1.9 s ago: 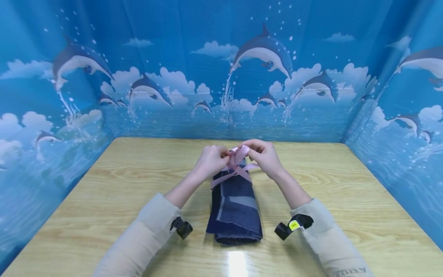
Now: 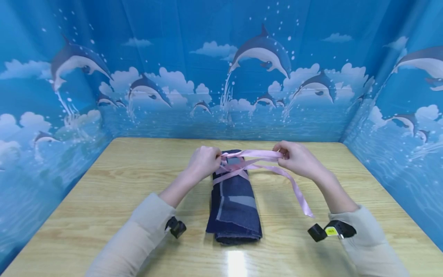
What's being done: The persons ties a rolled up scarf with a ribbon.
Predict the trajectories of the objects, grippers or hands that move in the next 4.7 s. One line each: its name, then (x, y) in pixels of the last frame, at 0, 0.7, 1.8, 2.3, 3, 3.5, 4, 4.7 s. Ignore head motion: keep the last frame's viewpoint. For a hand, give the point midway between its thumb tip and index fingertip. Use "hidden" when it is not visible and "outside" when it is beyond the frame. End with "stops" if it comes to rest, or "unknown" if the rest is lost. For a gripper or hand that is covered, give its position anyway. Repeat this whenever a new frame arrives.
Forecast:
left hand: (219, 158) (220, 160) (210, 152) (203, 148) (189, 150) (179, 153) unknown
right hand: (276, 156) (287, 154) (301, 157) (304, 158) (307, 159) (308, 161) (308, 164) (312, 166)

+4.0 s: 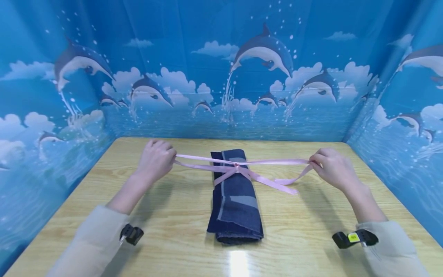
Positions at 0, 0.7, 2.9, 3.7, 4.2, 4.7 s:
pink satin ribbon: (237, 167) (237, 169) (237, 173) stops
right hand: (310, 164) (314, 166) (323, 176) (340, 175) (327, 182) (297, 176)

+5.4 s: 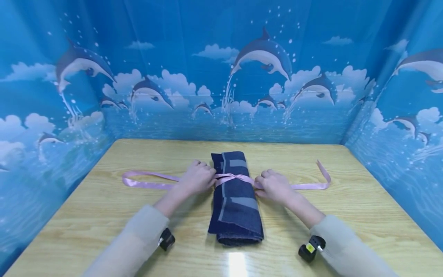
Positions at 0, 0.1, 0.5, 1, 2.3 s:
left hand: (213, 180) (212, 180) (207, 176) (205, 171) unknown
right hand: (257, 189) (257, 188) (258, 184) (263, 179) unknown

